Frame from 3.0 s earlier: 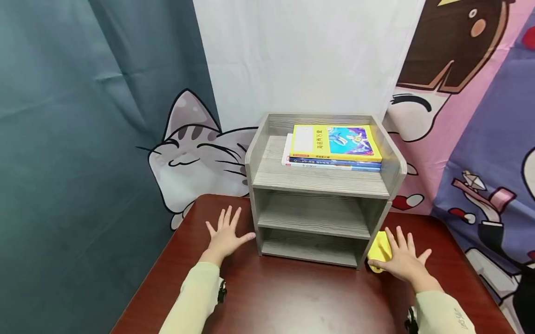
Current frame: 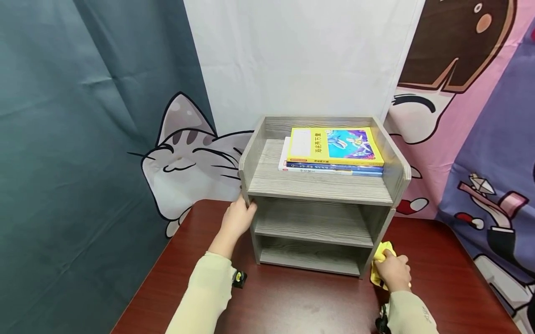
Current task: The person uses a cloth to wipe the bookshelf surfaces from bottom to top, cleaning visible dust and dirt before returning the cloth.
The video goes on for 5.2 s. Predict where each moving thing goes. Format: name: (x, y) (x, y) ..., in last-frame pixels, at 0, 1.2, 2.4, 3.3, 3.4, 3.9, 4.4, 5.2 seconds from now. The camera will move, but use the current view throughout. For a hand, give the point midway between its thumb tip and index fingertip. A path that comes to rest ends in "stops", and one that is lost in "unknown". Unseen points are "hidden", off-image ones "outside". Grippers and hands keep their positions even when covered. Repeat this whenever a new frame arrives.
yellow cleaning cloth: (382, 263) (385, 278) (354, 262) (355, 260) (356, 260) (353, 259) (347, 260) (346, 256)
right hand: (382, 260) (387, 277) (355, 259) (357, 256) (357, 256) (356, 258) (352, 266) (351, 271)

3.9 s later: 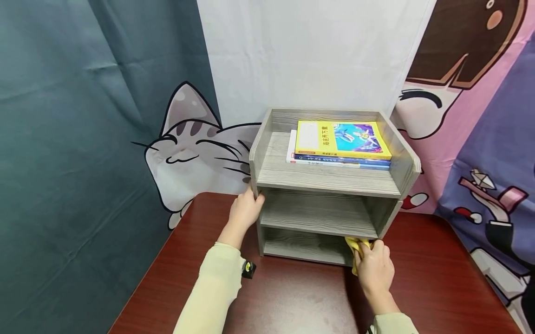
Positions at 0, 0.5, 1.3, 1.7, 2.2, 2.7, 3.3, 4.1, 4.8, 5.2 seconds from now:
yellow cleaning cloth: (358, 251) (351, 252) (350, 249) (348, 248) (346, 247) (345, 246) (335, 245) (325, 243) (313, 241) (304, 240)
right hand: (360, 251) (356, 258) (354, 263) (351, 262) (346, 258) (343, 257) (333, 256) (321, 254) (310, 252) (301, 251)

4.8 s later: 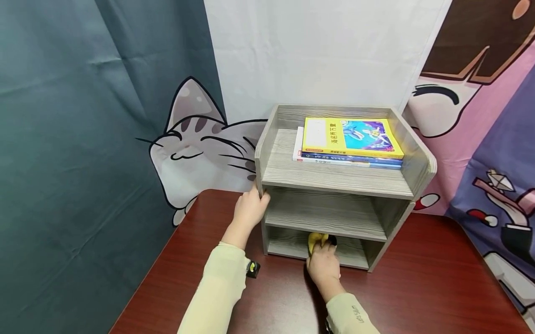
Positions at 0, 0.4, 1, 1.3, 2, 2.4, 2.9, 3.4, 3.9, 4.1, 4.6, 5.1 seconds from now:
yellow cleaning cloth: (319, 241) (309, 240) (296, 239) (291, 237) (278, 237) (275, 240) (271, 241) (270, 240) (276, 239) (276, 239) (282, 243) (321, 255)
right hand: (315, 252) (306, 252) (293, 247) (288, 246) (273, 246) (271, 244) (267, 242) (267, 240) (270, 249) (272, 251) (284, 255) (323, 265)

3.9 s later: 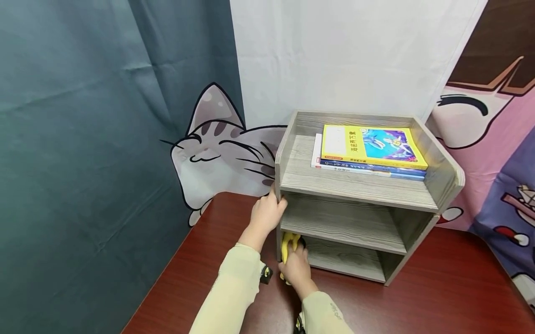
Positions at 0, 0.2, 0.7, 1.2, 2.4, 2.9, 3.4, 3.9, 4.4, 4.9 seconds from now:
yellow cleaning cloth: (290, 245) (290, 244) (297, 249) (338, 263) (397, 225) (400, 225) (403, 223) stops
right hand: (284, 254) (286, 256) (298, 261) (340, 274) (404, 237) (408, 236) (410, 235) (411, 232) (409, 233) (407, 236)

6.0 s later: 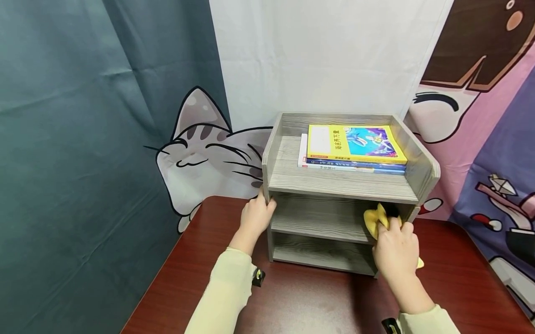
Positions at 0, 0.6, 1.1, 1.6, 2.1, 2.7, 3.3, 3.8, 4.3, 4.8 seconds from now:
yellow cleaning cloth: (379, 221) (378, 223) (376, 223) (375, 223) (372, 222) (367, 221) (368, 222) (367, 221) (357, 220) (349, 219)
left hand: (270, 195) (269, 194) (270, 195) (269, 196) (269, 196) (270, 194) (276, 143) (273, 147) unknown
right hand: (383, 239) (381, 239) (379, 236) (375, 235) (371, 234) (365, 234) (366, 234) (364, 233) (354, 233) (346, 231)

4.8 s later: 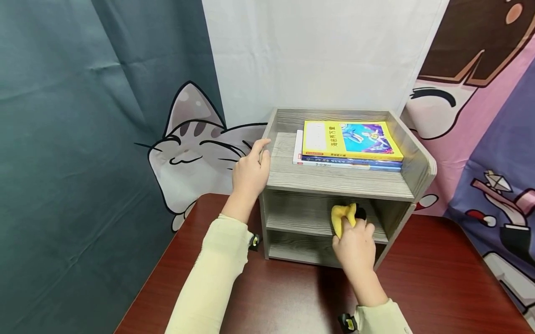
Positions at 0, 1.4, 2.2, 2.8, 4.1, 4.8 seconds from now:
yellow cleaning cloth: (344, 217) (329, 216) (320, 215) (312, 213) (294, 212) (287, 211)
right hand: (342, 230) (325, 228) (316, 227) (309, 227) (291, 225) (283, 226)

